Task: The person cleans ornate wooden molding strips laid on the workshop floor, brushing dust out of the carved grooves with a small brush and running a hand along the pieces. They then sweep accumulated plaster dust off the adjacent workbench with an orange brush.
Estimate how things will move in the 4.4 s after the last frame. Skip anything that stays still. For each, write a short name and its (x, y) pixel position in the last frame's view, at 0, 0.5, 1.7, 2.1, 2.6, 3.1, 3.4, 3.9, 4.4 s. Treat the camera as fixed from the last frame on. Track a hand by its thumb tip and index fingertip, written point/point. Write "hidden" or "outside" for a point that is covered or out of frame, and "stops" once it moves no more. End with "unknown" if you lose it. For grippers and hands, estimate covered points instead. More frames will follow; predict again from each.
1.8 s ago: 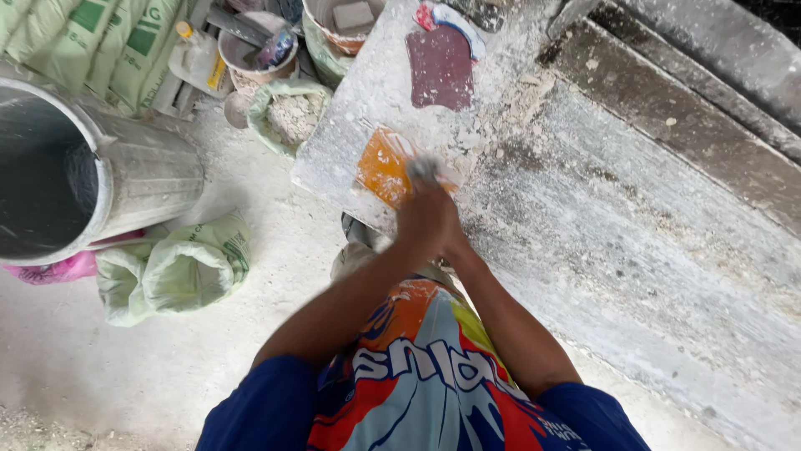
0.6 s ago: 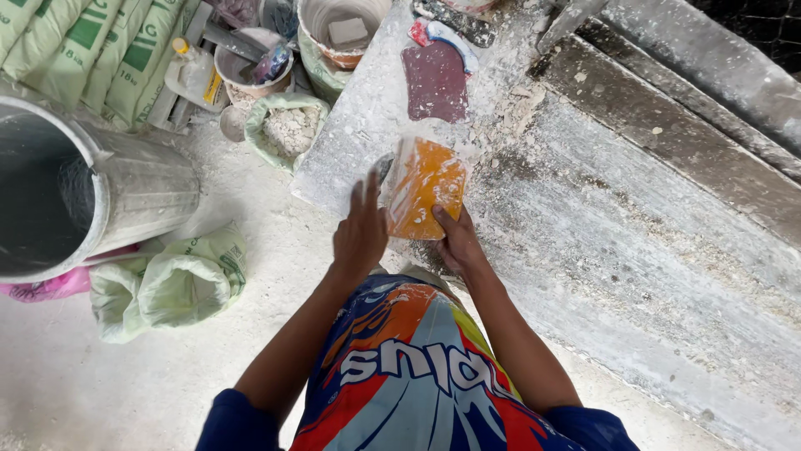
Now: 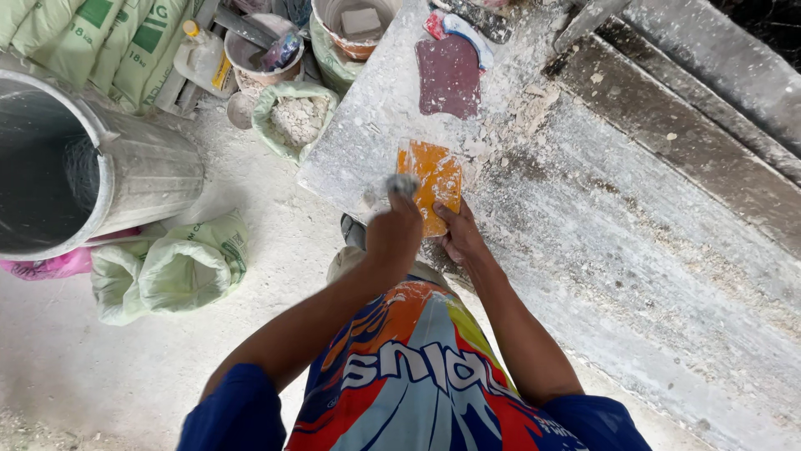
orange plastic scraper: (429, 185) (438, 194) (423, 176) (420, 182) (412, 192) (419, 189) (437, 184) (462, 215) (424, 200)
metal putty knife with dark handle: (400, 190) (408, 160) (426, 188) (415, 163) (425, 224) (383, 179) (406, 207) (425, 182) (383, 175)
left hand: (405, 212)/(397, 187) (424, 197)/(410, 181) (417, 233)/(420, 194) (433, 210)/(426, 191) (438, 228)/(428, 216) (423, 232)/(405, 219) (424, 248)/(419, 214) (415, 202)/(417, 199) (388, 206)/(376, 173)
right hand: (438, 203)/(437, 192) (439, 212)/(438, 199) (442, 203)/(430, 207) (437, 215)/(429, 204) (427, 225)/(419, 217) (432, 223)/(429, 210) (454, 218)/(450, 207) (508, 182)/(503, 181) (433, 223)/(430, 208)

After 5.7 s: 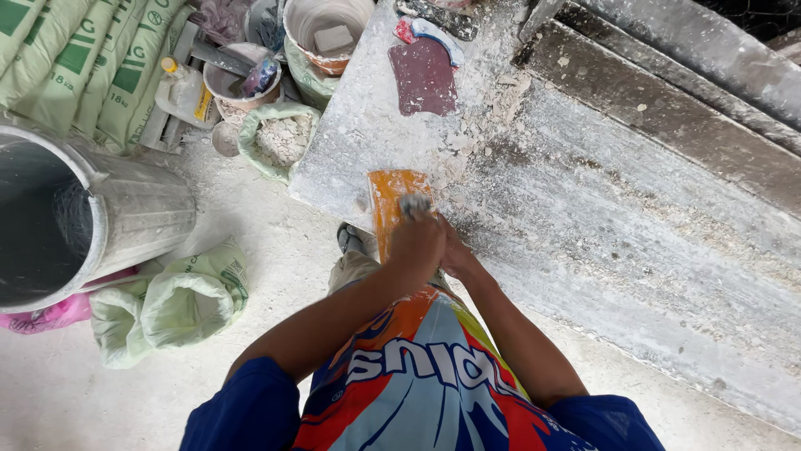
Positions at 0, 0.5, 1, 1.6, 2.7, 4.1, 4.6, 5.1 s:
orange plastic scraper: (398, 210) (521, 214) (522, 248) (466, 331) (403, 299) (501, 276) (505, 282) (504, 274)
metal putty knife with dark handle: (413, 209) (349, 171) (427, 214) (457, 232) (365, 239) (358, 147) (368, 142) (445, 175)
left hand: (425, 232)/(420, 215) (327, 213)/(339, 179) (403, 228)/(418, 222) (425, 243)/(442, 240) (330, 226)/(355, 241) (319, 138)/(342, 149) (324, 131)/(355, 141) (409, 165)/(433, 170)
right hand: (422, 220)/(424, 203) (528, 242)/(542, 224) (510, 276)/(530, 269) (437, 340)/(454, 350) (406, 314)/(409, 307) (483, 289)/(504, 292) (490, 296)/(507, 303) (488, 289)/(510, 293)

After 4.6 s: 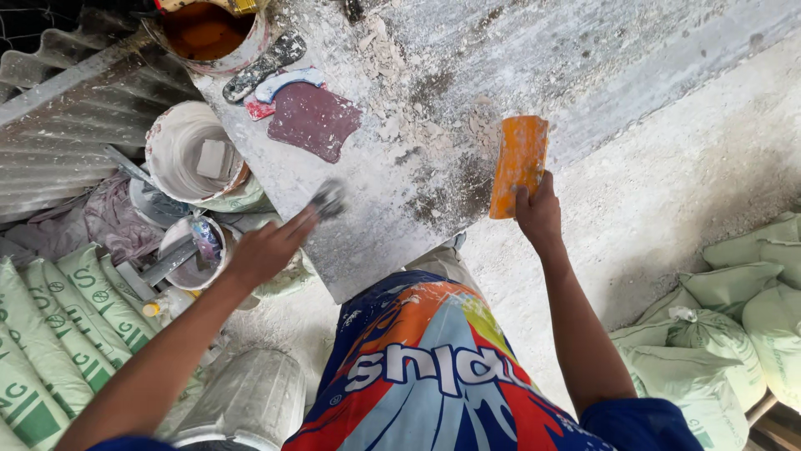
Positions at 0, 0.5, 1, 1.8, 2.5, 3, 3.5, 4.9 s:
orange plastic scraper: (519, 165) (513, 161) (507, 159) (499, 160) (498, 150) (495, 137) (494, 137) (485, 50)
metal putty knife with dark handle: (322, 204) (394, 154) (428, 146) (340, 221) (353, 179) (365, 154) (371, 136) (375, 38)
left hand: (287, 236)/(314, 216) (364, 181)/(383, 163) (419, 160)/(429, 151) (321, 243)/(336, 227) (328, 207)/(343, 191) (355, 181)/(363, 169) (359, 171)/(368, 150) (377, 65)/(377, 50)
right hand: (522, 187)/(537, 176) (515, 185)/(531, 168) (505, 184)/(521, 169) (504, 183)/(517, 165) (501, 169)/(516, 153) (496, 154)/(510, 137) (499, 158)/(512, 140) (516, 60)/(513, 52)

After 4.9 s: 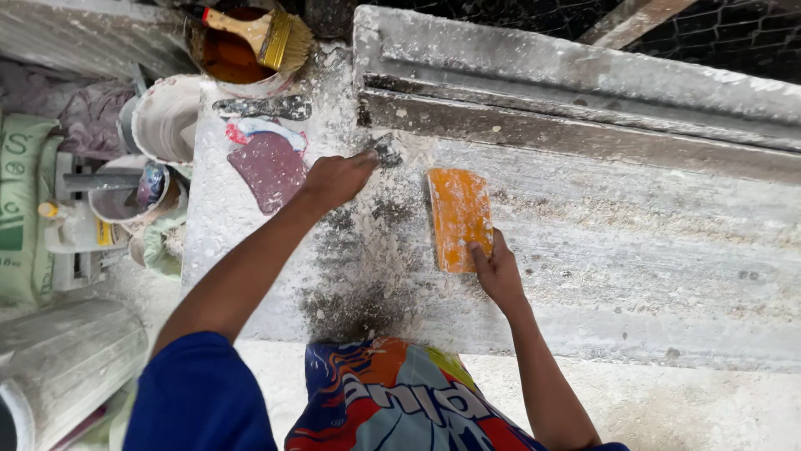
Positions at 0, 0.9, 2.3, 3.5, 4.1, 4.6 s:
orange plastic scraper: (459, 219) (367, 175) (289, 268) (384, 330) (390, 343) (420, 328)
metal putty knife with dark handle: (378, 153) (275, 188) stops
left hand: (368, 172)/(376, 161) (358, 209)/(361, 195) (280, 276)/(277, 261) (385, 306)/(391, 305) (380, 326)/(383, 328) (401, 331)/(414, 311)
right hand: (475, 244)/(481, 235) (500, 228)/(511, 201) (519, 290)/(514, 279) (493, 419)/(493, 405) (488, 424)/(487, 411) (458, 428)/(457, 415)

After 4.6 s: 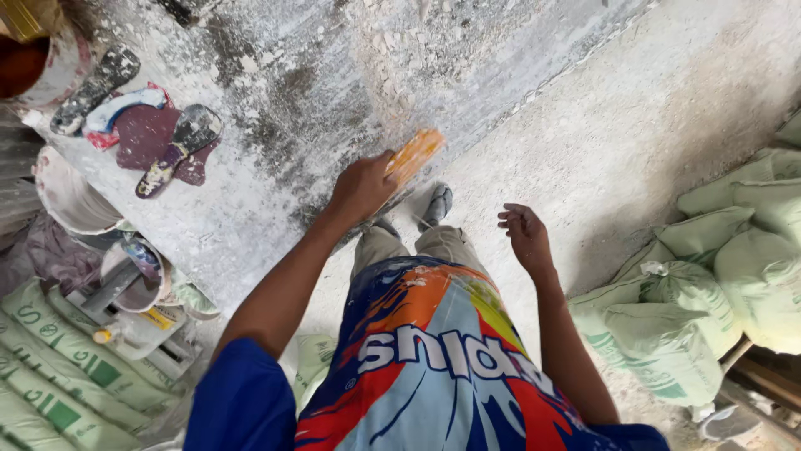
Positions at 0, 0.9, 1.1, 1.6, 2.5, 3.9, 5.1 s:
orange plastic scraper: (407, 160) (272, 180) (339, 157) (448, 31) (501, 120) (296, 206) (191, 136)
left hand: (392, 176)/(391, 152) (276, 195)/(263, 182) (340, 168)/(325, 161) (430, 69)/(433, 35) (494, 128)/(501, 119) (294, 207)/(264, 213) (193, 126)/(151, 116)
right hand: (512, 215)/(505, 207) (527, 198)/(520, 190) (515, 170)/(507, 163) (544, 106)/(529, 106) (568, 135)/(555, 131) (514, 42)/(505, 29) outside

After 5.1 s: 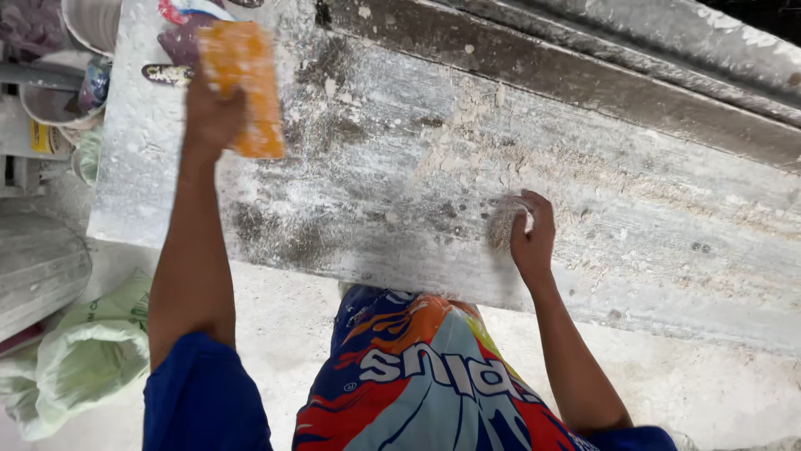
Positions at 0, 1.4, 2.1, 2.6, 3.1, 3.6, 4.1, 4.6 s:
orange plastic scraper: (243, 90) (569, 150) (619, 191) (447, 229) (606, 276) (592, 292) (548, 279) (547, 275)
left hand: (252, 88)/(232, 51) (558, 163)/(561, 154) (602, 214)/(596, 199) (450, 232)/(441, 219) (594, 271)/(597, 265) (611, 296)/(602, 297) (558, 283)/(543, 259) (558, 274)/(548, 258)
right hand: (521, 211)/(517, 197) (627, 235)/(623, 225) (672, 222)/(668, 212) (675, 337)/(677, 326) (656, 383)/(660, 372) (657, 370)/(658, 358) (684, 348)/(680, 338) (716, 325)/(708, 316)

